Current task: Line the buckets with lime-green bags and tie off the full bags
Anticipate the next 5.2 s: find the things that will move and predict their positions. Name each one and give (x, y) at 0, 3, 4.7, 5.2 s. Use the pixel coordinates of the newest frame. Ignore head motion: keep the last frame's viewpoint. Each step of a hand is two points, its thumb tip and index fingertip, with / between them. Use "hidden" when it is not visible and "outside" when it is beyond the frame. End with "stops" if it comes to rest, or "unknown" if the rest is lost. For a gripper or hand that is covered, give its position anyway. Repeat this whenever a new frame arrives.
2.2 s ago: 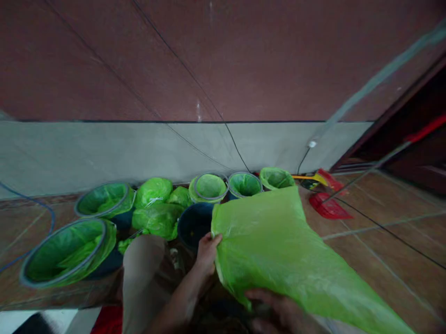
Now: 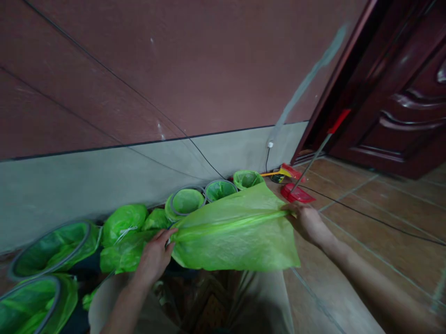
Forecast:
lime-green plastic bag: (236, 234) (184, 252) (190, 237) (192, 248)
left hand: (174, 242)/(179, 232) (185, 236)/(185, 240) (196, 248)/(190, 246) (157, 252)/(158, 254)
right hand: (288, 215)/(280, 212) (190, 243)/(191, 238) (198, 228)/(196, 234) (214, 228)/(215, 232)

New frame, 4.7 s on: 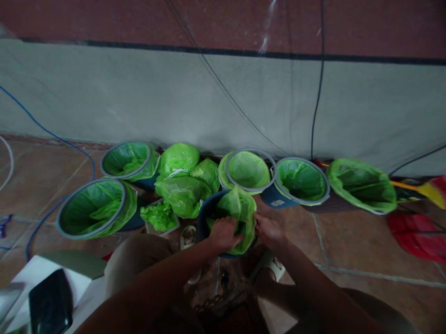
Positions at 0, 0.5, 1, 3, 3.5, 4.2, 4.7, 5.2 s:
lime-green plastic bag: (238, 218) (235, 228) (235, 226) (238, 234) (236, 229) (236, 234) (239, 232) (237, 229)
left hand: (242, 236)/(235, 227) (199, 210)/(199, 212) (210, 206)/(207, 200) (227, 204)/(228, 208) (216, 201)/(218, 201) (230, 211)/(230, 215) (231, 216)/(228, 212) (219, 206)/(220, 204)
right hand: (253, 214)/(247, 217) (270, 220)/(268, 224) (257, 214)/(255, 212) (250, 216)/(246, 212) (251, 211)/(249, 211) (247, 217)/(242, 214) (253, 216)/(248, 210) (257, 214)/(252, 213)

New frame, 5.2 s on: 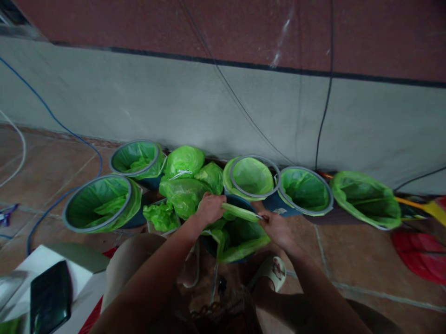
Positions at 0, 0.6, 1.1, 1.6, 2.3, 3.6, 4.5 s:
left hand: (223, 209)/(224, 207) (237, 212)/(237, 212) (233, 208)/(233, 210) (236, 211)/(234, 211) (216, 203)/(220, 200) (221, 202)/(224, 201) (217, 200)/(220, 199)
right hand: (260, 220)/(255, 218) (249, 221)/(247, 213) (255, 223)/(254, 225) unknown

